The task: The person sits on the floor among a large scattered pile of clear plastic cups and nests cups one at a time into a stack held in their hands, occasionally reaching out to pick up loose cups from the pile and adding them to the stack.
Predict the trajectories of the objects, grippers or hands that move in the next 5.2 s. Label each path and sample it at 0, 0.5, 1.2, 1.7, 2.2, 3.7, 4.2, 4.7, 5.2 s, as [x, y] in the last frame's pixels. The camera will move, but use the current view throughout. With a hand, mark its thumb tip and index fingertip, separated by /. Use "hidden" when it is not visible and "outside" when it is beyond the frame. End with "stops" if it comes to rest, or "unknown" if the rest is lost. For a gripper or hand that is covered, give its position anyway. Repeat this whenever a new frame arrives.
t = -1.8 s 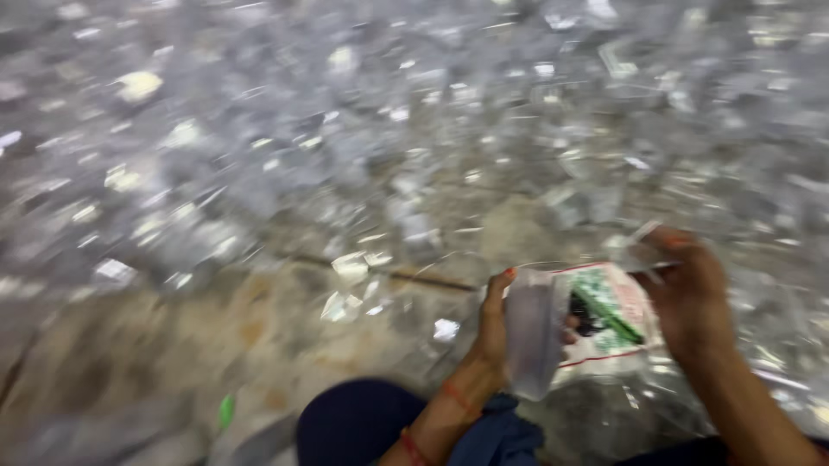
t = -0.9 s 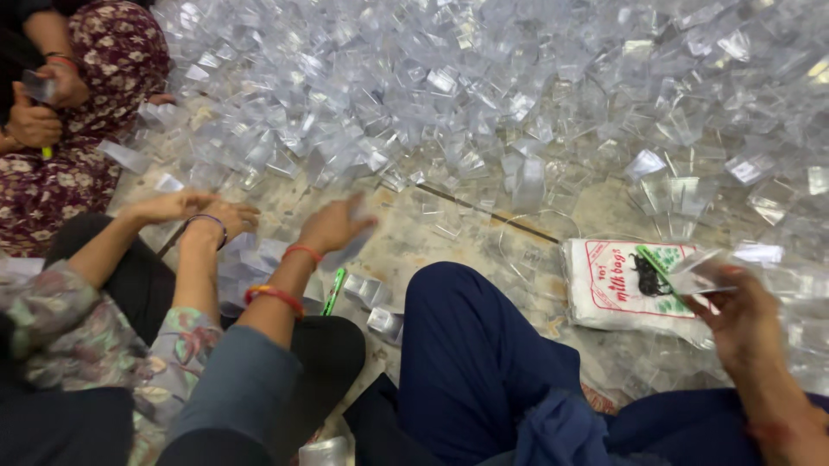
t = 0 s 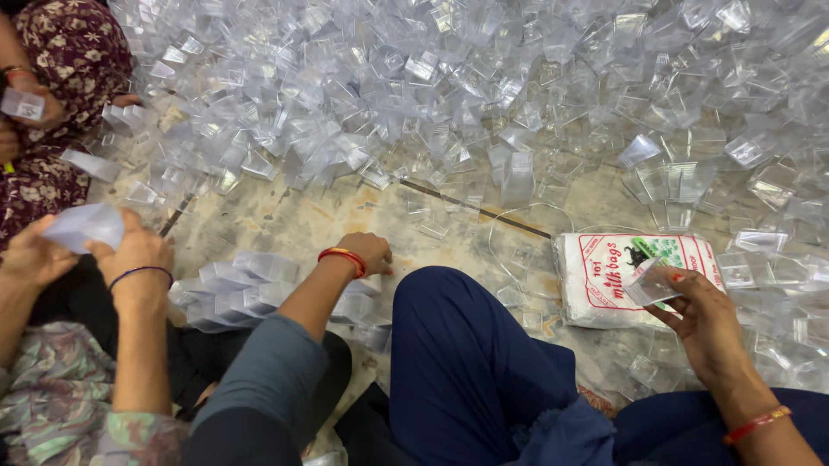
stack of clear plastic cups: [359, 287] [382, 257] [382, 257] [382, 257] [382, 257] hidden hidden hidden hidden
clear plastic cup: [652, 285] [651, 276] [653, 278] [641, 282] [632, 271] [646, 271] [627, 265] [631, 257] [676, 252]
stack of clear plastic cups: hidden hidden hidden hidden hidden hidden [498, 161] [545, 197] [587, 236]
left hand: [392, 278]/[391, 261] [375, 350]/[386, 323] [384, 350]/[398, 327] [562, 309]/[568, 298] [393, 290]/[395, 256] [458, 233]/[453, 190] [520, 187]/[521, 174] [567, 205]/[563, 160] [581, 186]/[615, 187]
right hand: [681, 280]/[667, 273] [680, 274]/[662, 267] [678, 273]/[662, 266] [647, 291]/[648, 258] [636, 281]/[641, 247] [664, 267]/[660, 250] [633, 266]/[648, 246] [641, 258]/[655, 236] [654, 260]/[687, 232]

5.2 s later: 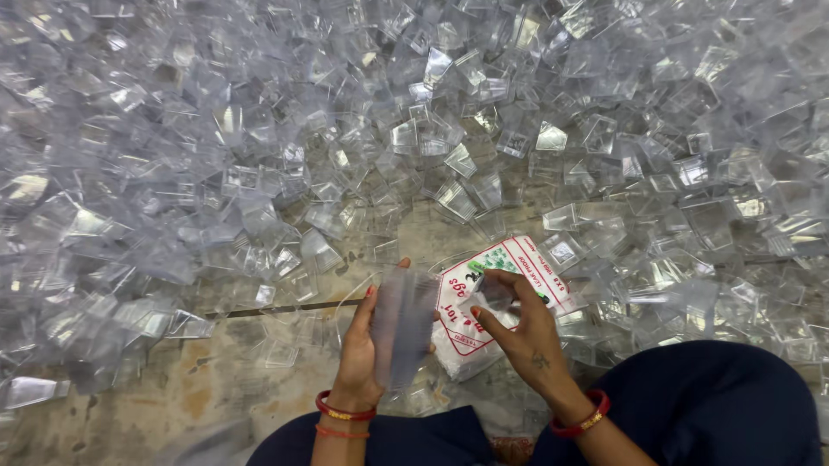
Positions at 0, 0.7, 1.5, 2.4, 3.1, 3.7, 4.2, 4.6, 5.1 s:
stack of clear plastic cups: [403, 329] [448, 335] [445, 332] [450, 319] [455, 313] [460, 312] [464, 311] [458, 313] [458, 312]
left hand: [370, 286]/[408, 262] [435, 311]/[449, 285] [429, 309]/[445, 289] [437, 306]/[457, 300] [445, 300]/[460, 317] [449, 299]/[469, 308] [458, 302]/[463, 303] [451, 296]/[457, 301] [453, 299]/[458, 307]
right hand: [476, 314]/[489, 272] [475, 283]/[455, 274] [455, 303]/[459, 298] [475, 282]/[480, 273] [479, 274]/[482, 265] [479, 279]/[490, 265] [495, 264]/[509, 249] [469, 296]/[480, 266] [467, 299]/[475, 263]

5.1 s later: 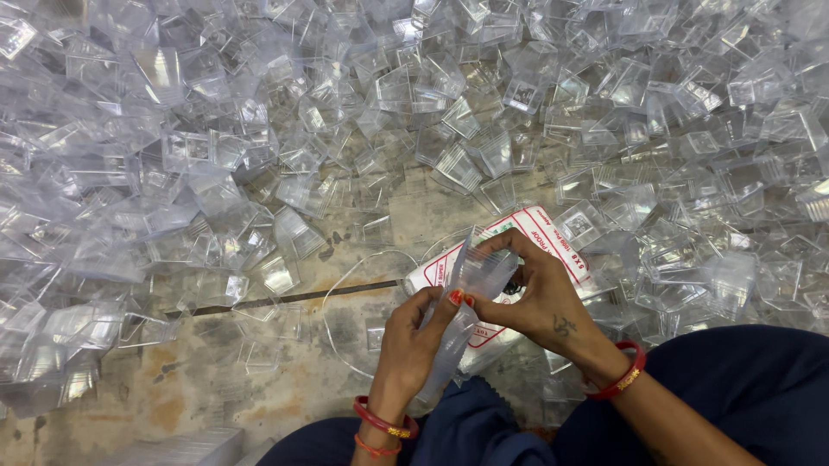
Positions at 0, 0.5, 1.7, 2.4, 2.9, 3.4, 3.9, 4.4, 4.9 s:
stack of clear plastic cups: [459, 315] [459, 311] [434, 338] [456, 308] [390, 320] [421, 313] [426, 310] [447, 297] [459, 290]
left hand: [452, 299]/[456, 305] [453, 301]/[459, 300] [452, 301]/[445, 289] [496, 321]/[456, 289] [347, 286]/[393, 273] [405, 285]/[422, 251] [398, 276]/[435, 257] [421, 277]/[444, 257] [411, 269]/[448, 256]
right hand: [470, 302]/[478, 257] [472, 301]/[482, 256] [508, 257]/[506, 251] [542, 231]/[537, 210] [543, 225]/[519, 218] [535, 222]/[520, 208] [505, 238]/[514, 202] [500, 247]/[507, 196] [478, 267]/[473, 227]

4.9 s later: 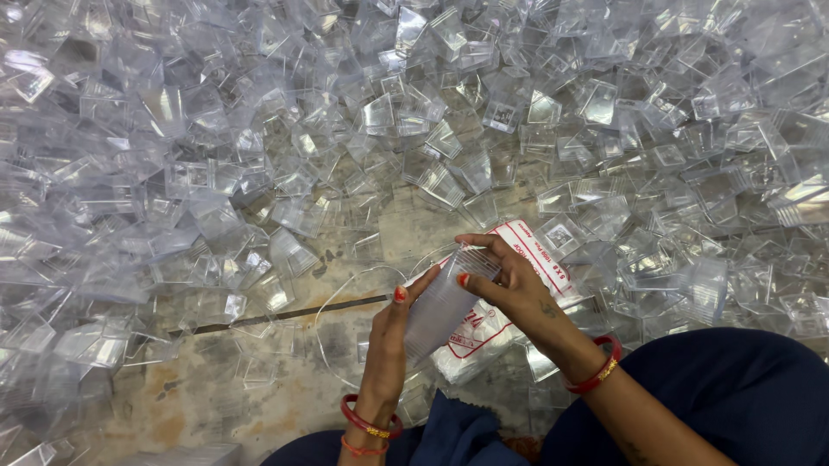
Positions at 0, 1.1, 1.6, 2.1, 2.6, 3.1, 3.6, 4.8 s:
stack of clear plastic cups: [446, 304] [443, 298] [427, 327] [427, 335] [423, 340] [427, 351] [422, 337] [425, 336]
left hand: [396, 285]/[435, 271] [450, 334]/[416, 261] [413, 317]/[406, 263] [406, 300]/[419, 272] [392, 299]/[417, 287] [403, 295]/[445, 301] [396, 292]/[440, 294] [398, 290]/[434, 270]
right hand: [462, 281]/[459, 243] [507, 257]/[458, 246] [463, 286]/[451, 264] [448, 312]/[440, 287] [445, 307]/[441, 288] [457, 293]/[461, 280] [461, 281]/[452, 251] [502, 241]/[499, 234]

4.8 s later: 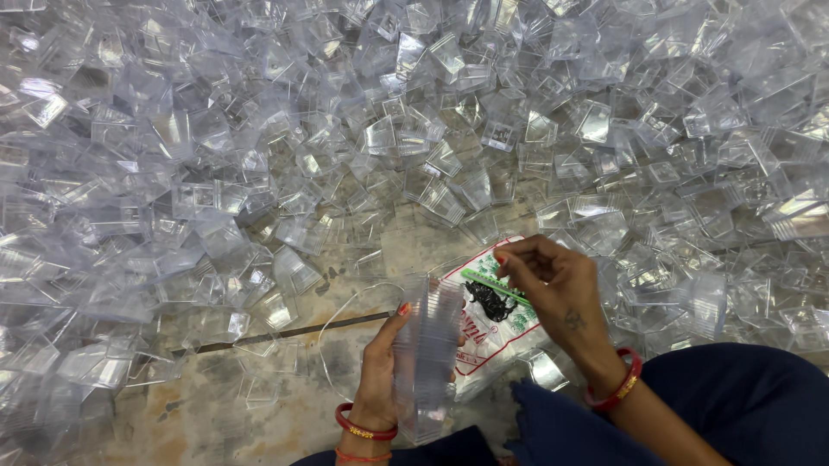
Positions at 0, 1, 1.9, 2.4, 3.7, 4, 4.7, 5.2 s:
stack of clear plastic cups: [427, 355] [406, 338] [421, 331] [443, 294] [451, 297] [445, 304] stops
left hand: [400, 309]/[436, 289] [351, 296]/[410, 292] [391, 304]/[409, 265] [437, 332]/[407, 258] [444, 322]/[432, 275] [446, 323]/[423, 278] [472, 346]/[422, 268] [465, 335]/[442, 293]
right hand: [503, 259]/[499, 253] [414, 436]/[423, 284] [422, 408]/[453, 254] [441, 352]/[474, 234] [482, 278]/[471, 255] [477, 281]/[463, 268] [486, 271]/[459, 277] [498, 262]/[470, 274]

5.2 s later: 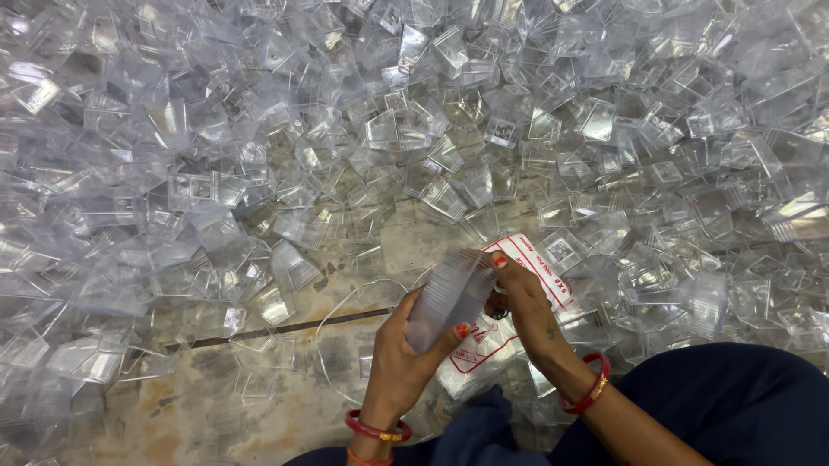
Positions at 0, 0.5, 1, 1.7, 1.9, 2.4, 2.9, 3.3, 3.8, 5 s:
stack of clear plastic cups: [448, 300] [449, 312] [451, 318] [456, 328] [461, 325] [471, 325] [470, 329] stops
left hand: [464, 331]/[441, 289] [431, 311]/[438, 279] [428, 313]/[437, 291] [420, 302]/[447, 294] [422, 309]/[452, 297] [438, 341]/[458, 301] [439, 343]/[462, 306] [441, 338]/[460, 304] [441, 333]/[463, 305] [435, 344]/[459, 304]
right hand: [498, 258]/[469, 270] [498, 260]/[465, 265] [500, 255]/[469, 263] [477, 271]/[462, 261] [482, 266]/[465, 260] [485, 267]/[468, 257] [480, 271]/[469, 259] stops

